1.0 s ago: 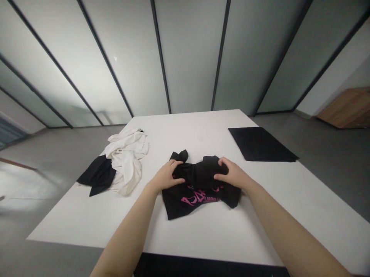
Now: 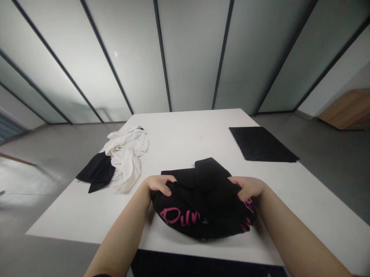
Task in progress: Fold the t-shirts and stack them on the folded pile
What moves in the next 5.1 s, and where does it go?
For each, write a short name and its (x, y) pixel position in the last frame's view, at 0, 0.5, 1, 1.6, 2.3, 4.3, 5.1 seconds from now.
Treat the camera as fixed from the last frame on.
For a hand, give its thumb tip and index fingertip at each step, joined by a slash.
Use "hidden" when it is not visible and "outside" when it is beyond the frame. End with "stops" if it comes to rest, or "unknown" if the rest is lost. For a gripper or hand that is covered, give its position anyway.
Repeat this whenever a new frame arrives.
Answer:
black t-shirt with pink lettering: (202, 202) (199, 178) (200, 165) (197, 146) (197, 144) (197, 143) (195, 177)
left hand: (169, 193)/(175, 191) (173, 169)/(177, 167) (158, 152)/(159, 147) (172, 166)/(164, 158) (157, 151)/(154, 147) (139, 145)/(140, 149) (157, 159)/(152, 156)
right hand: (241, 198)/(224, 192) (223, 166)/(219, 162) unknown

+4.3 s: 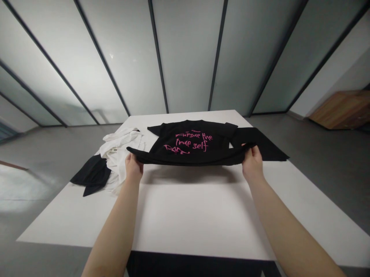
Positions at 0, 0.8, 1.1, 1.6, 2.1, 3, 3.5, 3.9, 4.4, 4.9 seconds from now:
black t-shirt with pink lettering: (193, 145) (191, 178) (191, 178) (191, 176) (191, 164) (192, 164) (192, 160) (191, 160) (195, 193) (195, 194)
left hand: (134, 148)/(136, 152) (153, 161)/(148, 158) (150, 164)/(144, 161) (148, 165)/(147, 166) unknown

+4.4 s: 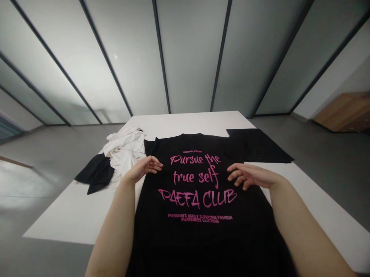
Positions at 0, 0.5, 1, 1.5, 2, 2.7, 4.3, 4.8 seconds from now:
left hand: (152, 157)/(157, 165) (168, 165)/(166, 158) (170, 169)/(166, 161) (172, 178)/(166, 169) (159, 152)/(154, 153) (170, 160)/(168, 156) (137, 145)/(138, 144) (142, 149)/(134, 147)
right hand: (233, 166)/(228, 171) (219, 163)/(216, 160) (213, 170)/(216, 158) (218, 175)/(221, 164) (213, 154)/(222, 151) (208, 163)/(208, 158) (247, 142)/(247, 140) (227, 142)/(226, 138)

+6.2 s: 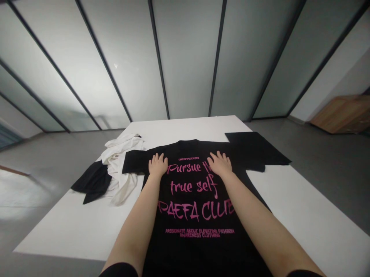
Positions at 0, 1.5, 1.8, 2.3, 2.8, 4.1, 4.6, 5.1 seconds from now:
left hand: (166, 159)/(163, 154) (171, 172)/(170, 174) (164, 169)/(164, 169) (159, 171)/(161, 170) (158, 154)/(156, 155) (146, 140)/(150, 140) (126, 141)/(123, 132) (129, 138)/(125, 130)
right hand: (209, 158)/(211, 153) (206, 167)/(207, 171) (206, 175)/(207, 173) (216, 166)/(217, 162) (222, 148)/(224, 148) (230, 136)/(230, 132) (248, 136)/(248, 127) (232, 136)/(235, 127)

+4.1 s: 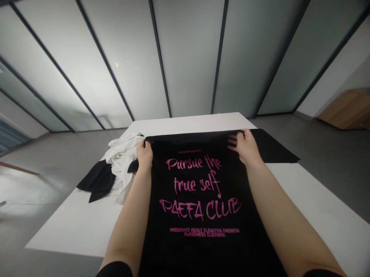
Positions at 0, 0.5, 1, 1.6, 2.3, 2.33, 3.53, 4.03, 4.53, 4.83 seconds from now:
left hand: (148, 139)/(152, 139) (129, 140)/(125, 131) (132, 138)/(127, 129) (174, 159)/(169, 154) (172, 159)/(168, 153) (172, 160)/(168, 153) (180, 171)/(176, 162) (165, 164)/(163, 159) (178, 182)/(174, 170) (181, 163)/(172, 157)
right hand: (234, 134)/(235, 129) (254, 133)/(254, 124) (237, 133)/(241, 124) (209, 159)/(211, 152) (246, 142)/(248, 136) (243, 142)/(242, 136) (220, 165)/(225, 158) (222, 163)/(222, 156) (207, 180)/(210, 167) (203, 161)/(213, 156)

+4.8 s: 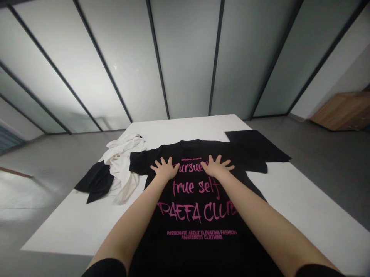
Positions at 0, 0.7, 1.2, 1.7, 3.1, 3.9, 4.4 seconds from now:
left hand: (179, 163)/(170, 158) (162, 159)/(155, 155) (163, 155)/(156, 152) (142, 157)/(130, 156) (144, 142)/(147, 143) (168, 158)/(162, 153) (166, 157)/(161, 153)
right hand: (201, 161)/(210, 156) (216, 157)/(214, 151) (202, 161)/(200, 156) (202, 160)/(200, 157) (240, 148)/(233, 144) (236, 148)/(230, 145) (234, 148)/(229, 145)

